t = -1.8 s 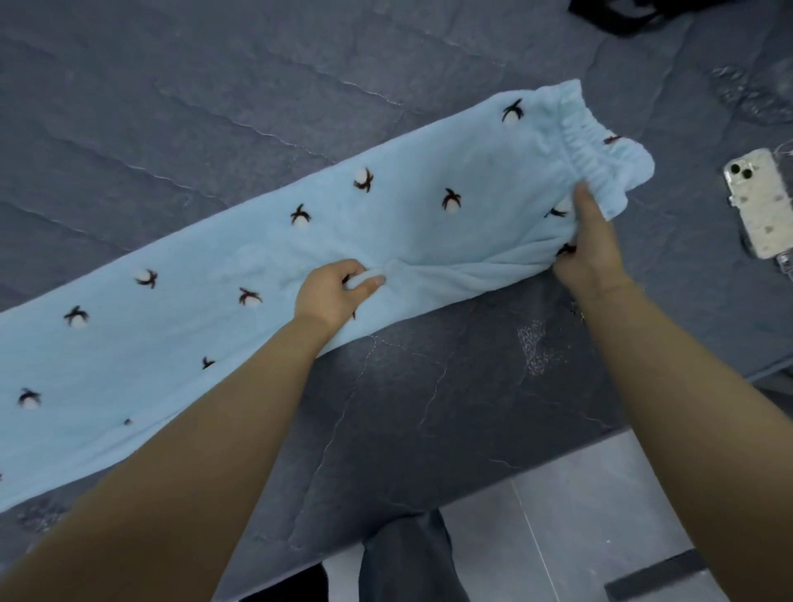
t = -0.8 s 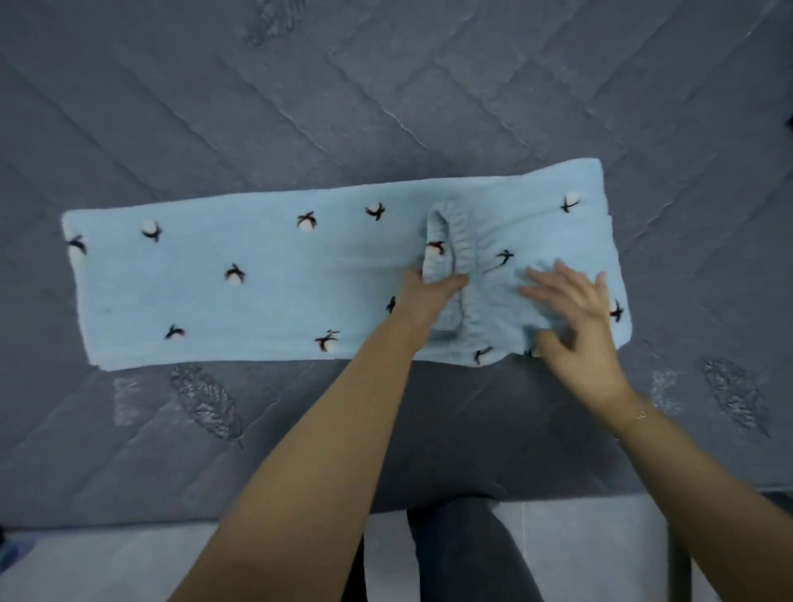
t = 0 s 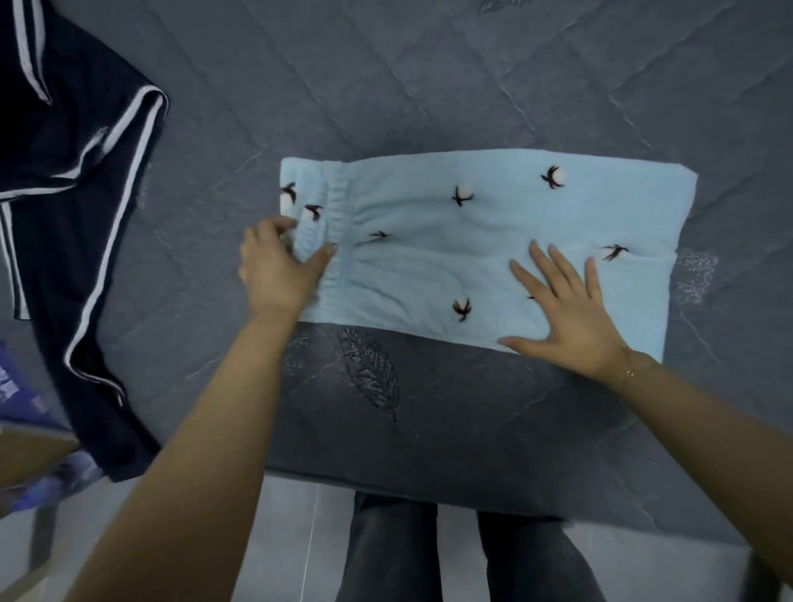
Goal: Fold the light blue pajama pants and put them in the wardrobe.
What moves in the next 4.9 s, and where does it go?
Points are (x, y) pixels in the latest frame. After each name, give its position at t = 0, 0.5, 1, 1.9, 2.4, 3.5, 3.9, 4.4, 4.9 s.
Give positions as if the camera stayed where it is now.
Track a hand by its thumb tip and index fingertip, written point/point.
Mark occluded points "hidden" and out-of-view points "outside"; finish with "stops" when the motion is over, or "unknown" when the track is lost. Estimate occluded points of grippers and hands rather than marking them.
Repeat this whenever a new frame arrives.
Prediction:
light blue pajama pants: (486, 248) (481, 251) (463, 242) (467, 252) (473, 250) (476, 253) (453, 247) (316, 233) (338, 226)
left hand: (331, 249)/(291, 231) (359, 263)/(342, 269) (315, 251)/(285, 239) (379, 233)/(369, 190) (584, 363)/(590, 309) (616, 347)/(610, 308) (487, 297)/(473, 268) (212, 286)/(169, 258) (313, 252)/(289, 207)
right hand: (503, 334)/(514, 264) (504, 313)/(495, 275) (455, 331)/(451, 281) (557, 255)/(566, 211) (671, 256)/(665, 242) (656, 201)/(617, 212) (593, 181)/(581, 142) (317, 216)/(306, 166) (366, 172)/(382, 129)

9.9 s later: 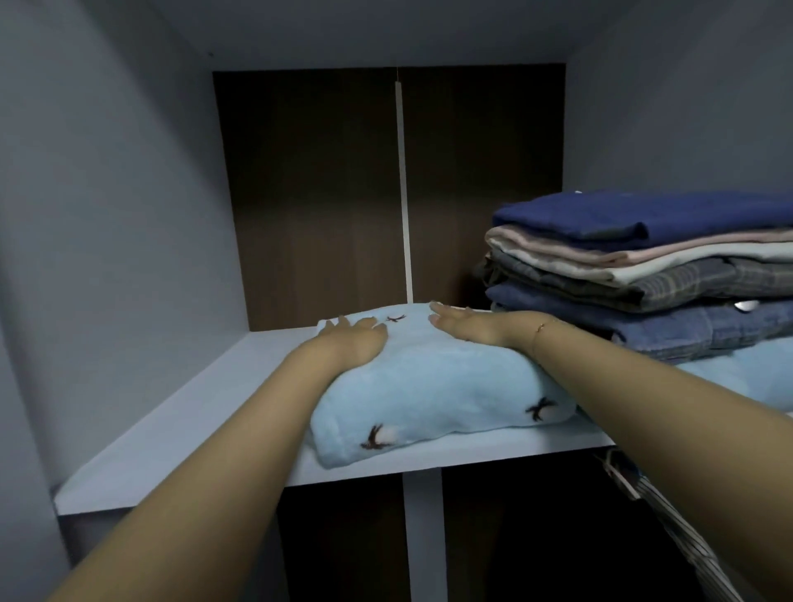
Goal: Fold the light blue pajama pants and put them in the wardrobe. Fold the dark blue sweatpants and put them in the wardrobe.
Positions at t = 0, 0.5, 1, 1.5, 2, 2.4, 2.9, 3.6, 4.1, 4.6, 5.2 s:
light blue pajama pants: (434, 379) (437, 372) (560, 396) hidden hidden hidden hidden hidden hidden hidden hidden
left hand: (366, 327)/(361, 323) (377, 304)/(371, 309) (475, 514)/(390, 416) unknown
right hand: (430, 315)/(433, 302) (435, 310)/(450, 302) (561, 601)/(482, 438) unknown

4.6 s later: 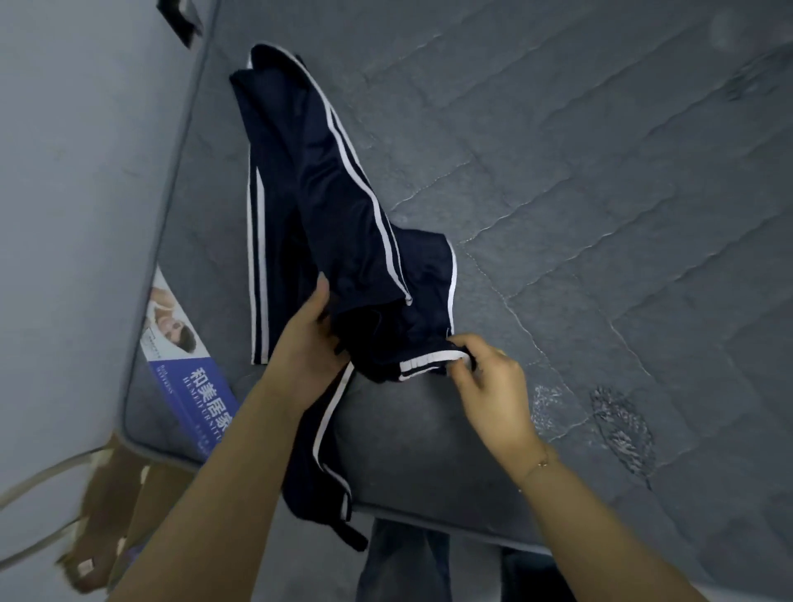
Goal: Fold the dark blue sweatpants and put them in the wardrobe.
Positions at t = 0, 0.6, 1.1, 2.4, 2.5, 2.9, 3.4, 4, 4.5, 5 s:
dark blue sweatpants with white stripes: (353, 285) (693, 370) outside outside outside outside outside outside outside outside
left hand: (330, 271)/(355, 281) (705, 352)/(688, 354) outside outside outside outside outside outside outside (733, 261)/(730, 247)
right hand: (454, 359)/(441, 342) outside outside outside outside outside outside outside outside outside

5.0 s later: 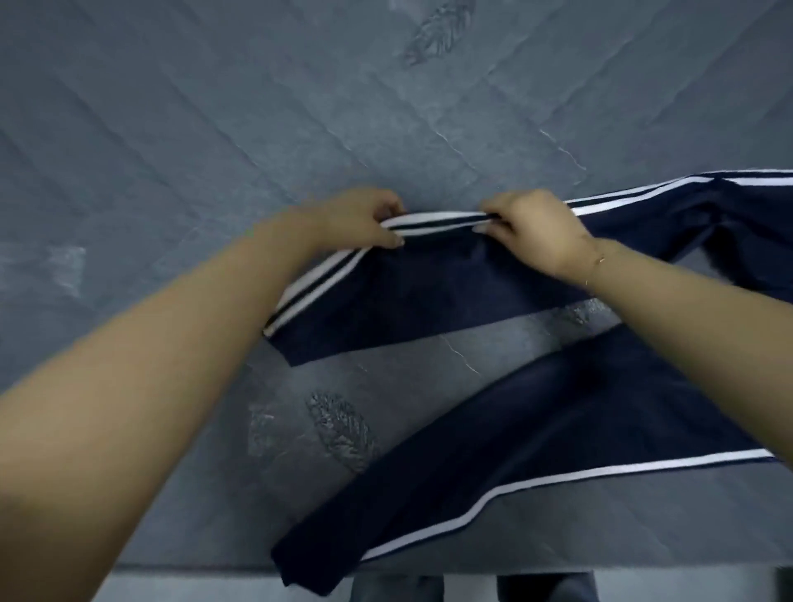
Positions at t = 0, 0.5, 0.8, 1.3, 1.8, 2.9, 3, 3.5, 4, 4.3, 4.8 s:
dark blue sweatpants with white stripes: (582, 279) (589, 258) (575, 253) (578, 262) (559, 266) (546, 223) (529, 207) (554, 271) (554, 271) (554, 271) (556, 286)
left hand: (401, 243)/(401, 228) (312, 232)/(290, 239) (245, 187)/(217, 183) (339, 237)/(329, 197) (488, 230)/(485, 188) (213, 216)/(203, 232) (199, 212)/(198, 228) (300, 287)/(284, 264) (645, 428)/(637, 399) (772, 452)/(742, 410) (734, 484)/(717, 448)
right hand: (480, 224)/(489, 223) (434, 234)/(445, 185) (379, 290)/(385, 233) (411, 295)/(403, 258) (613, 207)/(609, 183) (363, 164)/(369, 152) (347, 153)/(359, 156) (412, 275)/(411, 244) (721, 423)/(717, 400) outside outside

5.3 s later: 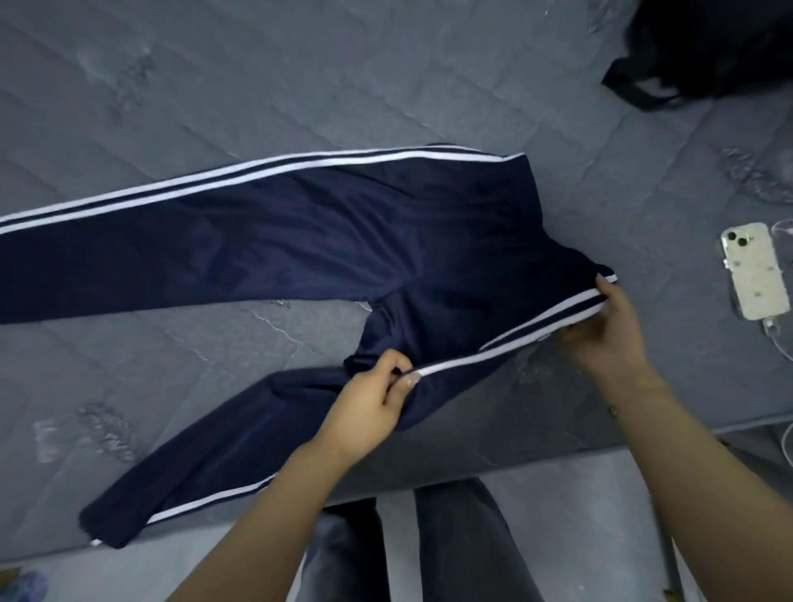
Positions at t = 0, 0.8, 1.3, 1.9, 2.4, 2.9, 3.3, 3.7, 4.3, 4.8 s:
dark blue sweatpants with white stripes: (335, 267) (315, 253) (317, 256) (304, 255) (328, 247) (273, 244) (274, 259) (279, 266) (278, 245) (278, 247)
left hand: (413, 375)/(408, 379) (307, 161)/(301, 164) (330, 160)/(325, 160) (249, 248)/(244, 234) (143, 401)/(124, 401) outside outside outside outside outside
right hand: (587, 273)/(568, 267) (467, 165)/(467, 166) (466, 140)/(471, 137) (368, 207)/(362, 185) (171, 328)/(159, 314) (83, 288)/(91, 281) (64, 222)/(81, 219) (88, 209)/(109, 203) (91, 241)/(82, 211) (123, 336)/(122, 301)

